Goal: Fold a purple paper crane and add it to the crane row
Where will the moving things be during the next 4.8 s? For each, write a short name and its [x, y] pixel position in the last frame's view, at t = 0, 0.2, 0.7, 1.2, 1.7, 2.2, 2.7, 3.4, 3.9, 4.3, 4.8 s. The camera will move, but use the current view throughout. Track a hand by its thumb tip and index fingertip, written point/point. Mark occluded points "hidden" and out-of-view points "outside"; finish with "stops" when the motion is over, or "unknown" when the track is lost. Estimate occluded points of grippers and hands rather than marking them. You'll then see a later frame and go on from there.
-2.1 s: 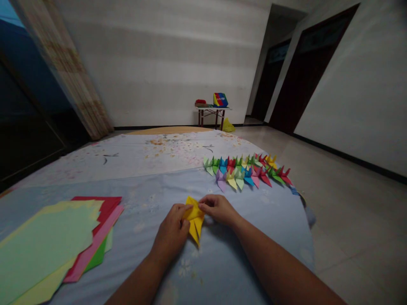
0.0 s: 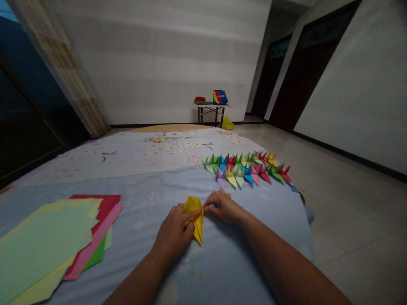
yellow folded origami paper: [195, 219] [194, 218] [196, 218] [197, 219] [197, 219] [195, 218] [195, 219] [197, 218] [194, 213] stops
left hand: [190, 223]/[199, 213] [191, 222]/[198, 215] [192, 225]/[202, 216] [191, 228]/[205, 215] [190, 227]/[202, 214] [190, 225]/[196, 212] [196, 223]/[194, 206] [198, 222]/[200, 211] [206, 232]/[205, 233] stops
right hand: [204, 210]/[203, 210] [203, 210]/[201, 210] [199, 207]/[206, 213] [206, 208]/[209, 212] [208, 203]/[208, 211] [202, 214]/[202, 212] [201, 216]/[202, 212] [199, 214]/[203, 210] [198, 205]/[197, 203] [190, 205]/[191, 205] [187, 202]/[189, 203]

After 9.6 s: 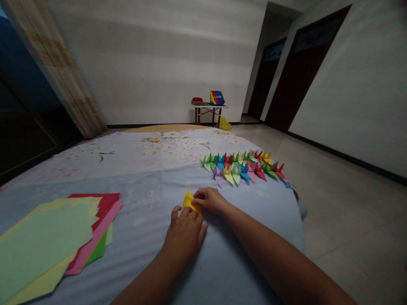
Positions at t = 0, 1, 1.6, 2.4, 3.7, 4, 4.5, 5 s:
yellow folded origami paper: [191, 206] [193, 213] [193, 214] [194, 213] [194, 212] stops
left hand: [205, 224]/[204, 228] [189, 213]/[189, 214] [191, 212]/[186, 216] [193, 215]/[190, 219] [201, 231]/[199, 219] stops
right hand: [193, 202]/[193, 200] [197, 210]/[196, 200] [197, 210]/[196, 202] [196, 210]/[196, 205] [190, 204]/[186, 202] [189, 201]/[187, 201] [187, 197]/[186, 197] [189, 188]/[190, 192]

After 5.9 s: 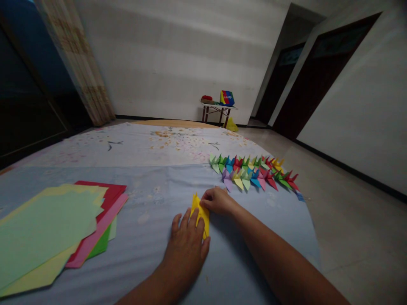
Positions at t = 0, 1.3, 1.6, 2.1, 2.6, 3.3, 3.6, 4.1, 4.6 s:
left hand: [208, 235]/[205, 221] [207, 235]/[204, 218] [204, 235]/[204, 213] [207, 235]/[207, 219] stops
right hand: [202, 202]/[202, 205] [202, 203]/[205, 204] [202, 203]/[205, 204] [202, 203]/[205, 205] [202, 204]/[205, 204] [200, 199]/[201, 199] [200, 205]/[195, 201] stops

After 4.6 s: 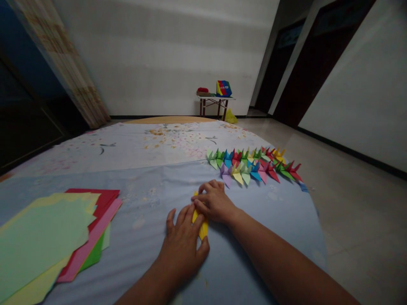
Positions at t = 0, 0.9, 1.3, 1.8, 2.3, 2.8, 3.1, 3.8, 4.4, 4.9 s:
left hand: [205, 237]/[206, 217] [203, 237]/[206, 213] [205, 236]/[207, 211] [205, 237]/[206, 214] [207, 236]/[207, 211] [207, 236]/[207, 211] [207, 237]/[207, 212] [205, 236]/[208, 212] [197, 224]/[200, 208] [202, 240]/[201, 210]
right hand: [195, 203]/[192, 201] [200, 199]/[196, 200] [199, 200]/[195, 198] [198, 201]/[195, 200] [198, 200]/[194, 197] [199, 203]/[195, 200] [199, 194]/[198, 184] [198, 188]/[201, 179] [202, 217]/[206, 191] [207, 238]/[206, 194]

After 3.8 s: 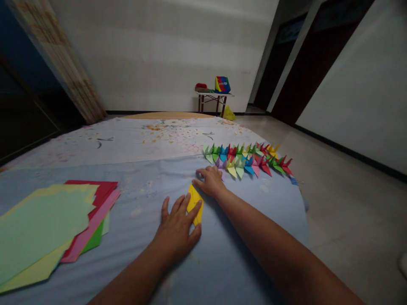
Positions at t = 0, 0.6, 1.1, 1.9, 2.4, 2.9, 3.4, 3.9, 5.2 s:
left hand: [198, 224]/[202, 202] [192, 213]/[195, 199] [196, 227]/[196, 201] [203, 234]/[200, 207] [214, 262]/[204, 226] [207, 236]/[199, 213] [207, 235]/[199, 214] [187, 215]/[196, 209] [192, 209]/[194, 210]
right hand: [194, 181]/[197, 172] [197, 207]/[201, 184] [201, 225]/[201, 186] [198, 202]/[193, 192] [196, 197]/[191, 187] [193, 199]/[190, 183] [191, 187]/[194, 168] [204, 202]/[192, 197] [199, 207]/[200, 206]

